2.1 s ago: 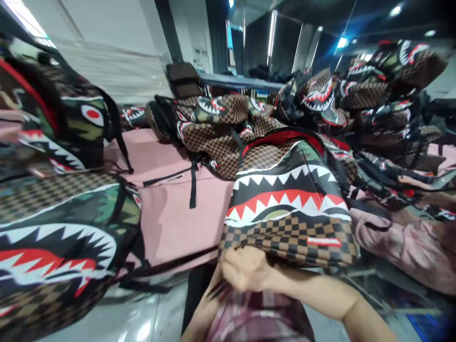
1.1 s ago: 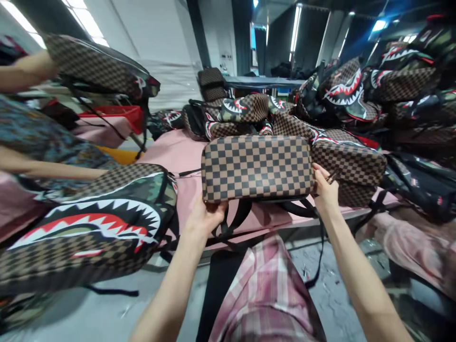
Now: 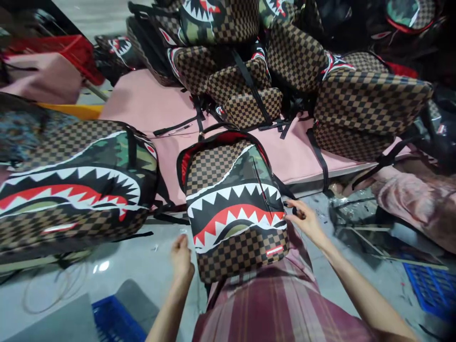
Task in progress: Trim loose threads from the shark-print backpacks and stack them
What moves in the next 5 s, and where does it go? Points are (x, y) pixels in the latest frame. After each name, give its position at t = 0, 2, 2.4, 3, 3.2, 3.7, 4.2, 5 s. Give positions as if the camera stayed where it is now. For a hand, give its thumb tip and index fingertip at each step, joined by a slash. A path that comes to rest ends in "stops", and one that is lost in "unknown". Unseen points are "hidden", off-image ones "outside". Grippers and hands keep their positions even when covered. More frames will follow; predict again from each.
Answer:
shark-print checkered backpack: (234, 209) (233, 204) (231, 203) (235, 209) (238, 207) (236, 197) stops
small black thread snips: (295, 211) (289, 155) (289, 155) (289, 155) (289, 155) (287, 156) (270, 153) (266, 157)
left hand: (191, 240)/(190, 234) (259, 204)/(267, 190) (256, 199)/(262, 188) (282, 256)/(286, 241) (282, 256)/(286, 241) (268, 185)/(266, 170) (273, 187)/(270, 173) (272, 187)/(270, 173)

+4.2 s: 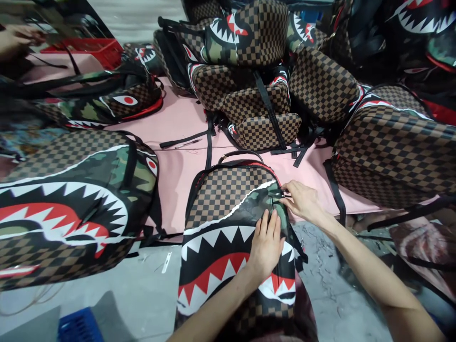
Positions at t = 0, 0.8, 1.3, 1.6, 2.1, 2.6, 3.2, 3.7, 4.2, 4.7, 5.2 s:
shark-print checkered backpack: (235, 249) (235, 248) (235, 248) (235, 249) (235, 249) (235, 249) (236, 249) (240, 256) (250, 286) outside outside
small black thread snips: (284, 196) (278, 198) (276, 198) (275, 197) (275, 198) (275, 198) (276, 198) (315, 228) (294, 247) (222, 311) outside
left hand: (282, 236)/(280, 217) (281, 236)/(280, 217) (281, 236)/(280, 216) (281, 236)/(279, 217) (281, 236)/(280, 217) (282, 236)/(279, 217) (281, 235)/(279, 217) (289, 229)/(292, 218) (281, 262)/(262, 241) (207, 262)/(193, 230) (207, 280)/(191, 265)
right hand: (279, 198)/(280, 190) (278, 198)/(281, 197) (277, 196)/(281, 198) (277, 195)/(281, 198) (276, 197)/(280, 197) (277, 198)/(280, 197) (276, 197)/(278, 200) (317, 230)/(314, 226) (287, 250)/(286, 247) (232, 304)/(214, 314) outside

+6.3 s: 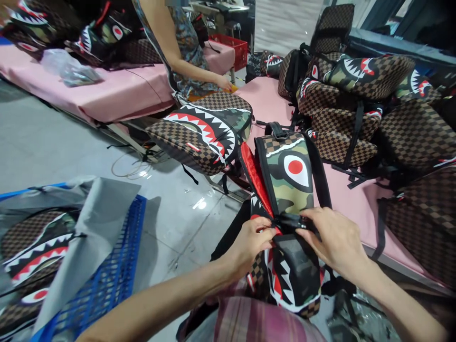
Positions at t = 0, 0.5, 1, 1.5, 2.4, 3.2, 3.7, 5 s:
shark-print checkered backpack: (285, 223) (287, 222) (288, 222) (288, 219) (302, 211) (295, 212) (298, 210) (296, 206)
small black thread snips: (299, 222) (282, 218) (282, 219) (312, 233) (334, 266) (355, 264) (368, 262) (323, 262)
right hand: (300, 228)/(301, 215) (292, 219)/(287, 215) (293, 219)/(287, 216) (308, 241)/(307, 229) (339, 259)/(324, 257) (323, 266)/(318, 270) (355, 277)/(357, 257) (335, 265)/(338, 273)

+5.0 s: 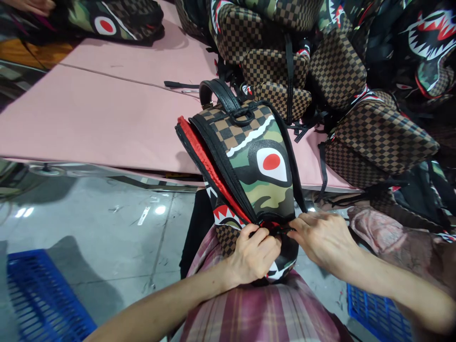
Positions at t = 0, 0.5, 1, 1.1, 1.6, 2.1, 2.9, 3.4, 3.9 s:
shark-print checkered backpack: (246, 185) (246, 188) (247, 188) (247, 189) (248, 188) (254, 189) (263, 198) (280, 190) (277, 199)
small black thread snips: (285, 229) (287, 228) (288, 227) (288, 227) (290, 225) (288, 219) (298, 217) hidden hidden
left hand: (275, 243)/(278, 245) (277, 244)/(281, 241) (277, 242)/(280, 241) (277, 241)/(280, 240) (278, 242)/(281, 240) (278, 240)/(284, 237) (272, 213)/(283, 200) (241, 177)/(244, 165) (244, 201)/(236, 181)
right hand: (295, 227)/(299, 233) (295, 225)/(300, 229) (298, 223)/(301, 226) (297, 224)/(300, 227) (299, 223)/(299, 225) (288, 221)/(284, 212) (302, 213)/(301, 201) (313, 192)/(311, 193) (314, 196)/(314, 194)

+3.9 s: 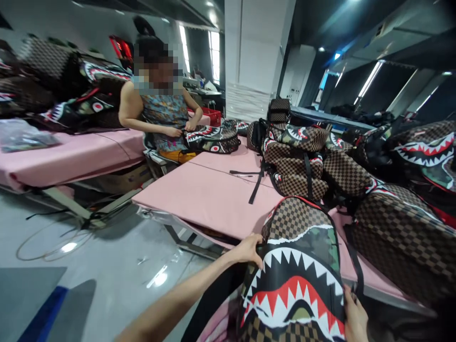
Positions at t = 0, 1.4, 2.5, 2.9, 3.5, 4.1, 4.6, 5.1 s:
shark-print checkered backpack: (298, 277) (280, 268) (279, 267) (279, 268) (279, 268) (289, 274) (272, 270) (269, 264)
small black thread snips: hidden (322, 286) (318, 275) (310, 282) (307, 280) (309, 276) (291, 310) (296, 313)
left hand: (265, 268)/(261, 246) (295, 262)/(287, 264) (296, 261)/(292, 265) (295, 254)/(292, 263) (297, 256)/(295, 264) (282, 270)/(282, 272) (278, 271)/(278, 254) (268, 296)/(264, 282)
right hand: (343, 286)/(344, 286) (318, 284)/(312, 271) (309, 275)/(315, 262) (311, 284)/(308, 280) (307, 282)/(303, 278) (307, 275)/(298, 269) (297, 303)/(286, 307) (293, 304)/(280, 303)

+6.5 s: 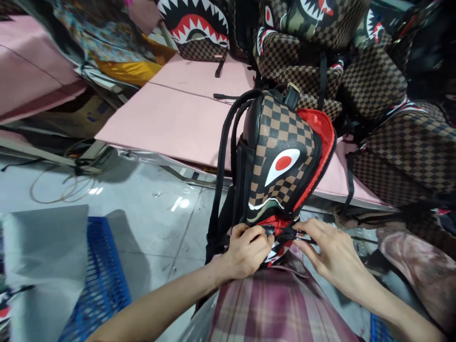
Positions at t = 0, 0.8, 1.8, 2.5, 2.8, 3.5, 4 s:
shark-print checkered backpack: hidden (270, 182) (268, 182) (267, 183) (267, 183) (267, 181) (244, 192)
small black thread snips: (299, 235) (281, 228) (279, 228) (278, 227) (275, 226) (323, 206) (297, 202)
right hand: (297, 241)/(294, 231) (286, 229)/(291, 236) (286, 229)/(292, 235) (287, 228)/(293, 236) (283, 229)/(289, 232) (311, 215)/(313, 205) (283, 201)/(279, 210)

